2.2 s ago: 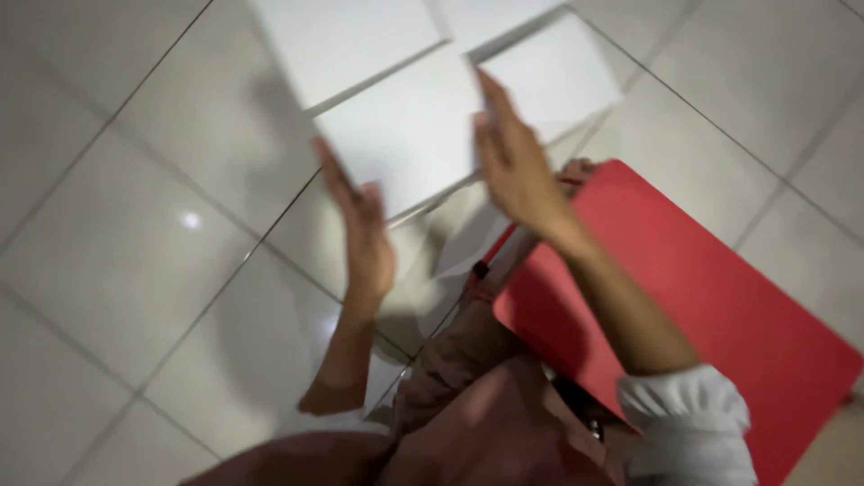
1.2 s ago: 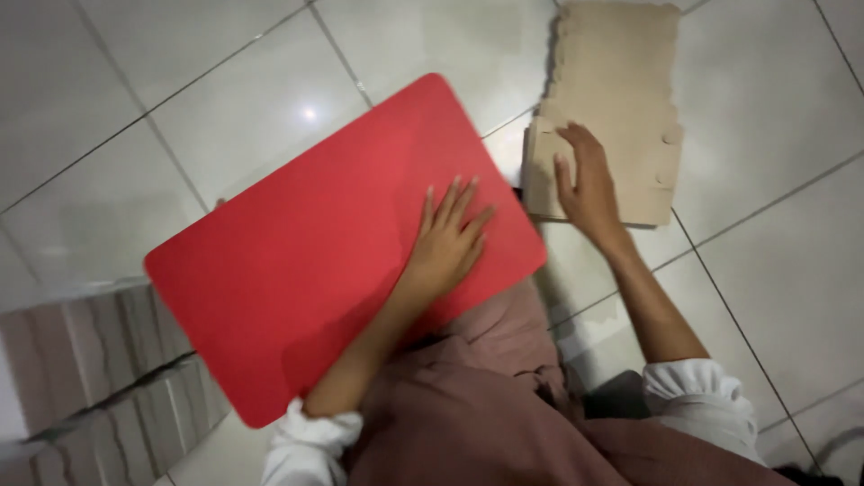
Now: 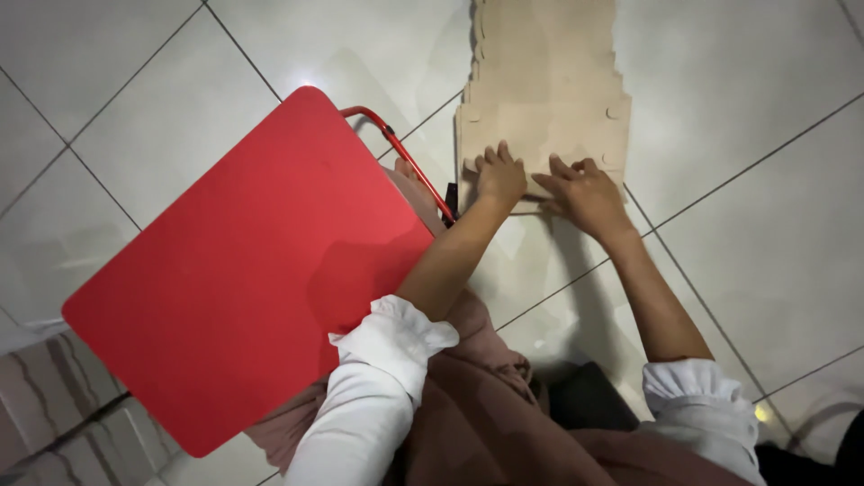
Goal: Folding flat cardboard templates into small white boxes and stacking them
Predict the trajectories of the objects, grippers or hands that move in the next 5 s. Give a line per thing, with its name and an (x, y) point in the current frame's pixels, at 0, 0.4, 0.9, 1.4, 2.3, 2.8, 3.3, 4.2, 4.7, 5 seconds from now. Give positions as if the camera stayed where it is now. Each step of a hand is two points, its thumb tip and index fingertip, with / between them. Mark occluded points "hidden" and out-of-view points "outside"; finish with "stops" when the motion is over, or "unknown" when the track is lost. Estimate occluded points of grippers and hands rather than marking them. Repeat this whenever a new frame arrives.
scalloped cardboard box template: (545, 94) (568, 31) (592, 31) outside (253, 300) (259, 293) (251, 297) (261, 292) (266, 290) (272, 294)
left hand: (510, 172)/(516, 164) (551, 83)/(557, 70) (574, 110)/(584, 94) (559, 8)/outside (338, 349)/(324, 330) (307, 334)/(282, 300) (330, 348)/(284, 304) (265, 319)/(208, 316) (262, 311)/(222, 294) (320, 302)/(283, 269)
right hand: (548, 206)/(541, 180) (660, 85)/(650, 77) (682, 69)/(666, 58) (674, 13)/outside (355, 336)/(352, 318) (356, 300)/(334, 254) (357, 333)/(327, 277) (366, 255)/(371, 213) (353, 266)/(344, 223) (323, 298)/(305, 260)

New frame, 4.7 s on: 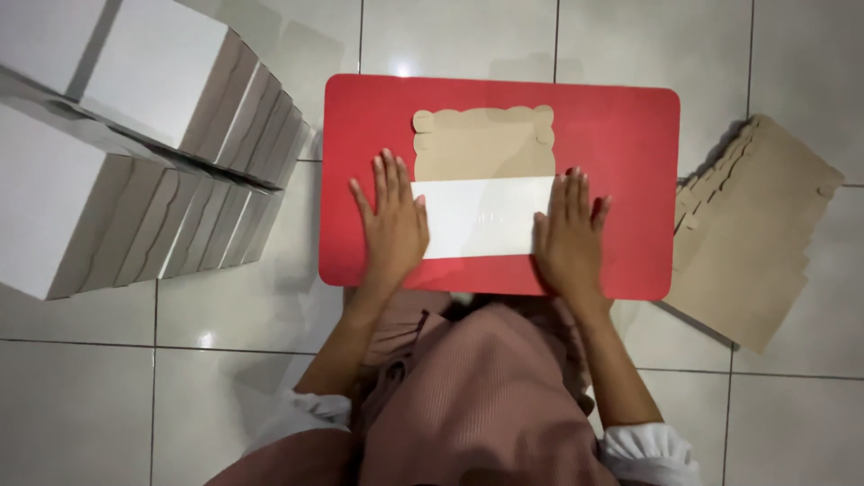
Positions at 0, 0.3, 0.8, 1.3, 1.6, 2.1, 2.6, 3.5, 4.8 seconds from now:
scalloped cardboard box template: (483, 186) (488, 193) (490, 200) (499, 207) (502, 209) (511, 182) (510, 186) (491, 154) (488, 162)
left hand: (422, 201)/(403, 164) (484, 226)/(476, 180) (507, 245)/(480, 154) (521, 209)/(481, 138) (472, 179)/(466, 140) (493, 120)/(496, 116) (532, 197)/(534, 179) (514, 192)/(516, 183) (548, 227)/(546, 176)
right hand: (537, 217)/(553, 180) (491, 225)/(495, 186) (488, 153)/(511, 142) (524, 187)/(547, 152) (552, 185)/(562, 153) (577, 168)/(583, 163) (592, 190)/(593, 193) (581, 183)/(587, 178) (567, 225)/(589, 180)

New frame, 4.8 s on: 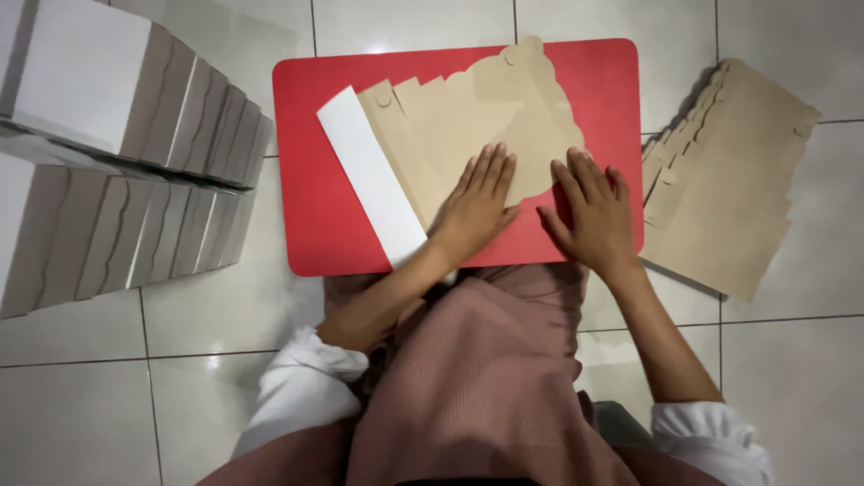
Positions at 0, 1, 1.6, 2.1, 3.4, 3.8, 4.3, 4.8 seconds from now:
scalloped cardboard box template: (452, 151) (452, 149) (461, 151) (465, 147) (452, 153) (464, 187) (466, 170) (469, 170)
left hand: (521, 210)/(513, 159) (515, 181)/(495, 138) (519, 178)/(490, 126) (510, 166)/(511, 110) (406, 285)/(395, 210) (388, 270)/(403, 255) (401, 218)/(396, 170) (431, 219)/(436, 178)
right hand: (538, 206)/(554, 158) (503, 130)/(524, 82) (499, 128)/(504, 94) (505, 141)/(514, 102) (465, 244)/(454, 181) (476, 274)/(459, 244) (470, 216)/(459, 182) (443, 237)/(434, 190)

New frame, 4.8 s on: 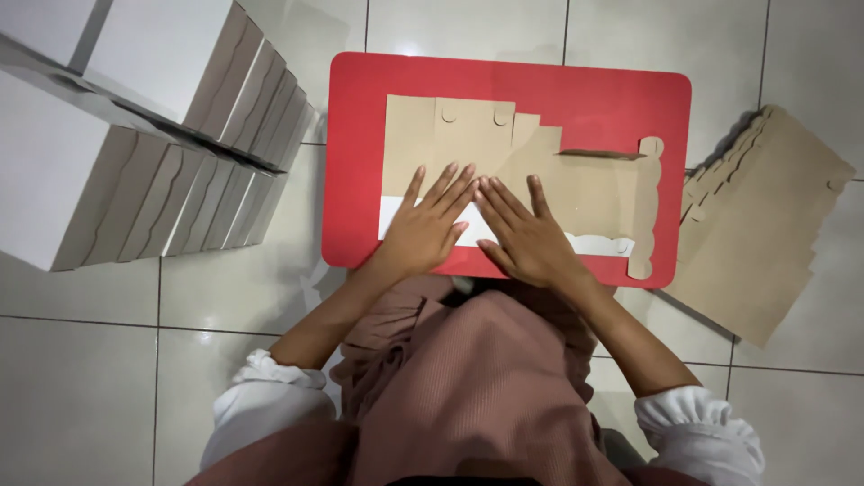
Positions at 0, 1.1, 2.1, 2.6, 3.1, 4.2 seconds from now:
scalloped cardboard box template: (513, 182) (515, 189) (516, 221) (486, 198) (482, 205) (468, 192)
left hand: (468, 226)/(478, 186) (451, 168)/(435, 111) (446, 195)/(465, 166) (502, 207)/(512, 199) (523, 281)/(549, 253) (575, 236)/(574, 243)
right hand: (478, 245)/(475, 197) (521, 165)/(518, 154) (576, 175)/(573, 142) (616, 173)/(641, 151) (610, 178)/(627, 159) (616, 237)/(608, 243)

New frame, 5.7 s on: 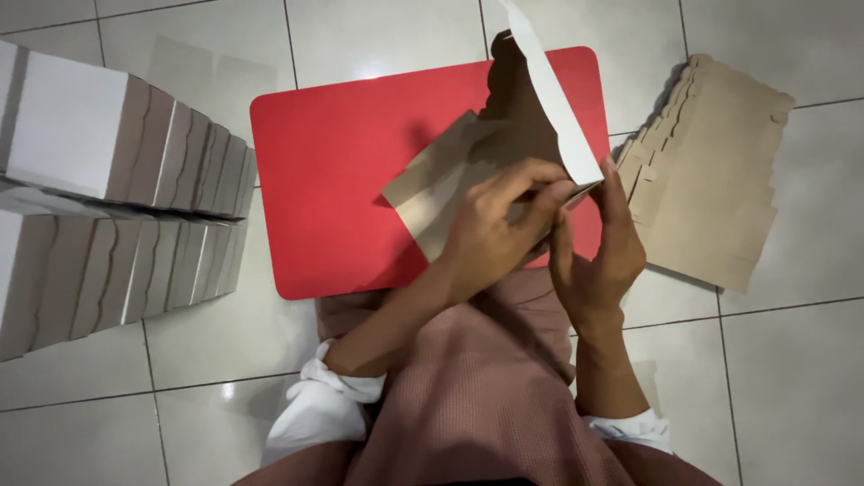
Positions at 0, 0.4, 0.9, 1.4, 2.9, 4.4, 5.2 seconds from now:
scalloped cardboard box template: (493, 151) (476, 163) (470, 170) (469, 165) (460, 214) (458, 173) (454, 158)
left hand: (572, 192)/(572, 180) (536, 192)/(536, 182) (529, 202)/(529, 192) (524, 200)/(522, 178) (437, 234)/(437, 223) (458, 249)/(431, 137) (458, 247)/(460, 200)
right hand: (558, 204)/(612, 164) (557, 212)/(584, 206) (540, 206)/(549, 216) (520, 191)/(525, 190) (480, 244)/(489, 235) (488, 222)/(493, 222) (486, 206)/(486, 205)

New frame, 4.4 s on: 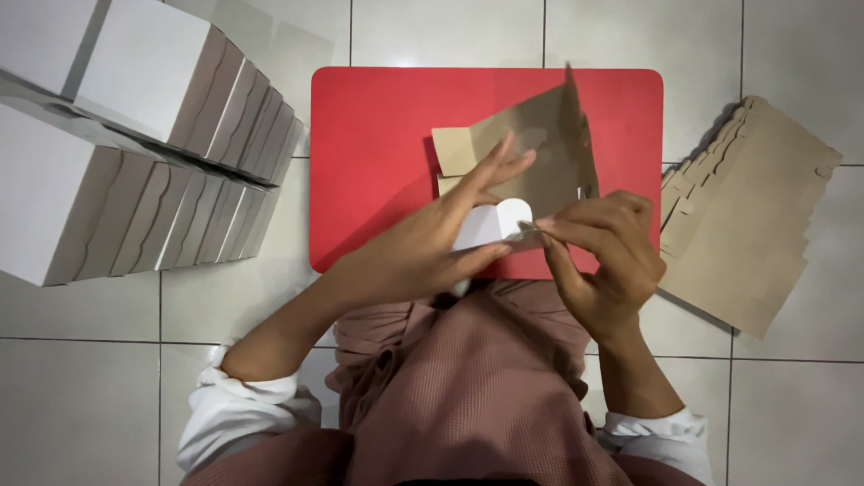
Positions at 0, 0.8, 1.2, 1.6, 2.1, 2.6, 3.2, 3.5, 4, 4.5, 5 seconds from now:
scalloped cardboard box template: (516, 175) (515, 161) (497, 151) (496, 140) (490, 149) (502, 145) (459, 175) (456, 175) (464, 161) (462, 166) (449, 162)
left hand: (501, 251)/(500, 136) (506, 249)/(515, 202) (491, 242)/(519, 194) (442, 281)/(452, 209) (500, 226)/(508, 199) (492, 215)/(510, 196) (494, 254)/(499, 211) (509, 232)/(501, 193) (550, 148)/(546, 138) (497, 200)/(491, 193) (488, 205)/(487, 193)
right hand: (535, 229)/(544, 228) (536, 212)/(540, 210) (526, 225)/(543, 178) (453, 269)/(451, 257) (626, 167)/(624, 162) (622, 136)/(646, 106) (510, 221)/(521, 197) (514, 222)/(522, 204) (548, 191)/(583, 164) (552, 196)/(559, 192) (508, 208)/(514, 208)

